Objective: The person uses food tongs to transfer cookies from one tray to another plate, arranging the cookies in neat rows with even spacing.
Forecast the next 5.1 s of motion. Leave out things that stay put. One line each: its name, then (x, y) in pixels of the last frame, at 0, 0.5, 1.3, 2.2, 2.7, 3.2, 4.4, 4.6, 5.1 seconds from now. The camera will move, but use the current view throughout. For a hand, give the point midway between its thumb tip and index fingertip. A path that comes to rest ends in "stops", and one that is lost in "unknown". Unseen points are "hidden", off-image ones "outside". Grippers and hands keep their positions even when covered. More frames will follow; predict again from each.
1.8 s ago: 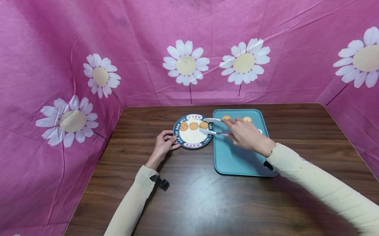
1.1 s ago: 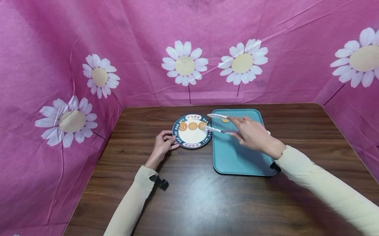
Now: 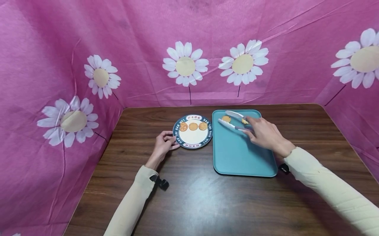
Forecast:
white food tongs: (240, 125) (242, 126) (242, 126) (238, 126) (229, 131) (221, 135) (210, 139) stops
round golden-brown cookie: (226, 119) (226, 119) (227, 119) (221, 118) (210, 125) (203, 130) (191, 136) stops
right hand: (250, 125) (253, 128) (253, 129) (249, 128) (240, 134) (231, 138) (217, 140) stops

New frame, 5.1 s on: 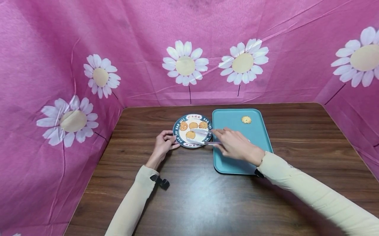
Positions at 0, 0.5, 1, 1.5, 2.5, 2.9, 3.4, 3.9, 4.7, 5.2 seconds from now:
white food tongs: (210, 138) (212, 136) (224, 128) (240, 126) (257, 126) (260, 128) (262, 128) (263, 129) (262, 129) (252, 131)
pale yellow swirl cookie: (246, 120) (246, 120) (246, 120) (246, 120) (246, 120) (246, 120) (248, 120) (249, 119) (246, 119) (236, 121)
right hand: (216, 138) (218, 136) (233, 130) (249, 130) (267, 128) (271, 131) (274, 133) (275, 134) (273, 132) (263, 134)

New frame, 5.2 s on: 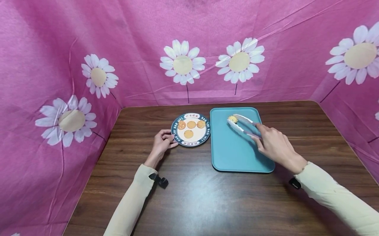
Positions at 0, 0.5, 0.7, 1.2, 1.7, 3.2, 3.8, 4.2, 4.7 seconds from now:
white food tongs: (249, 128) (240, 131) (237, 131) (229, 134) (225, 136) (217, 135) (217, 136) (225, 133) (240, 128)
pale yellow swirl cookie: (233, 119) (223, 122) (220, 123) (211, 128) (207, 131) (200, 133) stops
right hand: (259, 132) (249, 133) (246, 134) (238, 138) (233, 139) (224, 138) (225, 138) (232, 136) (249, 131)

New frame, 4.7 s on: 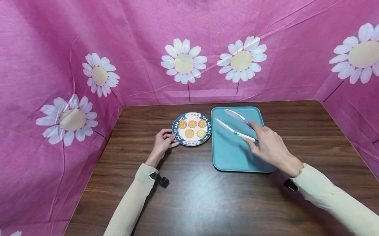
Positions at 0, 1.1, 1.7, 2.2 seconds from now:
white food tongs: (242, 128) (286, 128) (290, 135) (291, 136)
right hand: (250, 131) (295, 131) (300, 138) (298, 140)

